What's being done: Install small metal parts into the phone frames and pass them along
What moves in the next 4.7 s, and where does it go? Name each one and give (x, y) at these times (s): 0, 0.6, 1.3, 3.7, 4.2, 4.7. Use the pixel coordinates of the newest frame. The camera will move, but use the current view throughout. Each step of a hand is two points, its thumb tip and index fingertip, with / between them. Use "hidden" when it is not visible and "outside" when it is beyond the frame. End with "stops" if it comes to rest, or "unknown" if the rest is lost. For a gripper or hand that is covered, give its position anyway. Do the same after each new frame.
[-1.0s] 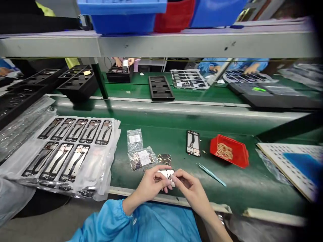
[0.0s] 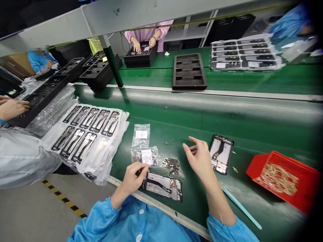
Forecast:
black phone frame with flex cable: (163, 186) (162, 185) (171, 189) (175, 200) (176, 199) (172, 194)
light blue tweezers: (241, 206) (241, 206) (241, 206) (223, 195) (195, 202) (191, 200)
left hand: (147, 168)/(150, 168) (159, 200)/(160, 174) (168, 178)/(169, 173) (178, 192)/(176, 187) (177, 188)/(177, 189) (170, 208)/(171, 179)
right hand: (182, 145)/(185, 141) (177, 182)/(175, 174) (179, 183)/(177, 177) (226, 200)/(224, 199) (195, 203)/(192, 201) (190, 201)/(188, 199)

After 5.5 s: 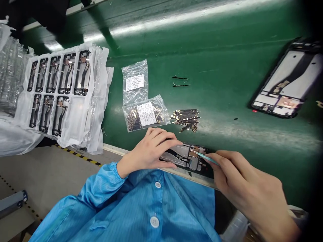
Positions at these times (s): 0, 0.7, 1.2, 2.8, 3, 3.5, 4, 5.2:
black phone frame with flex cable: (186, 158) (183, 157) (188, 151) (186, 149) (186, 150) (185, 150) (182, 152) (179, 151)
light blue tweezers: (208, 159) (201, 162) (199, 156) (199, 151) (199, 154) (201, 151) (244, 163) (244, 163)
left hand: (181, 170)/(180, 144) (182, 170)/(177, 146) (189, 165)/(177, 141) (192, 166)/(179, 145) (191, 167)/(179, 146) (186, 167)/(179, 142) (177, 163)/(177, 137) (175, 162)/(177, 136)
right hand: (213, 158)/(210, 155) (204, 160)/(205, 157) (203, 157)/(204, 153) (206, 152)/(205, 148) (206, 151)/(204, 148) (214, 146)/(206, 142) (223, 150)/(232, 141) (195, 143)/(198, 147)

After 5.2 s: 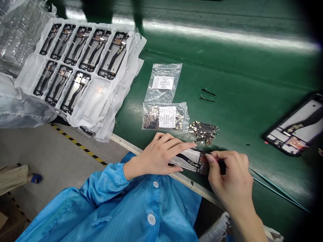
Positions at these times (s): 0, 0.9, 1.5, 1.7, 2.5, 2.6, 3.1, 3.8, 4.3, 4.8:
thin black cable with metal tips: (205, 155) (205, 154) (232, 95) (228, 98) (224, 96) stops
thin black cable with metal tips: hidden hidden hidden hidden hidden (208, 125) (233, 115) (229, 118) (250, 119) (226, 168)
left hand: (184, 169)/(194, 145) (185, 171)/(195, 141) (185, 174)/(195, 145) (183, 173)/(195, 146) (210, 132)/(206, 115) (207, 133)/(205, 115) (205, 132)/(202, 126) (232, 109)/(213, 119) (262, 117)/(266, 110) (239, 174)/(222, 172)
right hand: (209, 157)/(211, 161) (205, 155)/(207, 159) (245, 99)/(242, 106) (246, 97)/(241, 104) (215, 124)/(214, 128) (215, 125)/(214, 129) (238, 117)/(234, 124) (246, 124)/(226, 123) (257, 127)/(240, 126) outside

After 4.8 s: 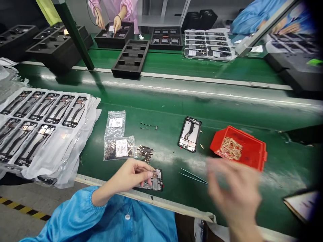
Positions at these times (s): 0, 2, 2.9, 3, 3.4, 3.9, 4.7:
black phone frame with flex cable: (147, 179) (147, 179) (142, 179) (142, 179) (141, 178) (146, 182) (142, 184)
thin black cable with metal tips: (154, 172) (147, 178) (150, 170) (150, 170) (148, 168) hidden hidden
left hand: (156, 173)/(156, 176) (144, 181)/(153, 170) (145, 192)/(140, 164) (144, 192)/(139, 164) (144, 191)/(141, 170) (144, 193)/(138, 177) (144, 199)/(141, 168)

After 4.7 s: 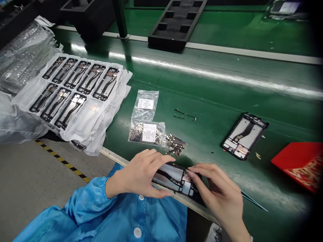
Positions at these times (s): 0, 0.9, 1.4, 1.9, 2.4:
black phone frame with flex cable: (176, 180) (174, 174) (265, 90) (279, 86) (279, 86)
black phone frame with flex cable: (245, 136) (245, 136) (245, 136) (238, 134) (214, 159)
left hand: (173, 194)/(173, 160) (159, 167)/(170, 172) (153, 155)/(158, 147) (155, 156)/(162, 156) (156, 163)/(161, 160)
right hand: (192, 173)/(190, 173) (184, 179)/(182, 170) (278, 102)/(270, 105) (233, 116)/(268, 115) (241, 157)/(234, 142)

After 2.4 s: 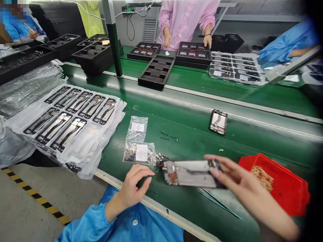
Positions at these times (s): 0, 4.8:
black phone frame with flex cable: (193, 173) (171, 199)
right hand: (207, 169)/(203, 158) outside

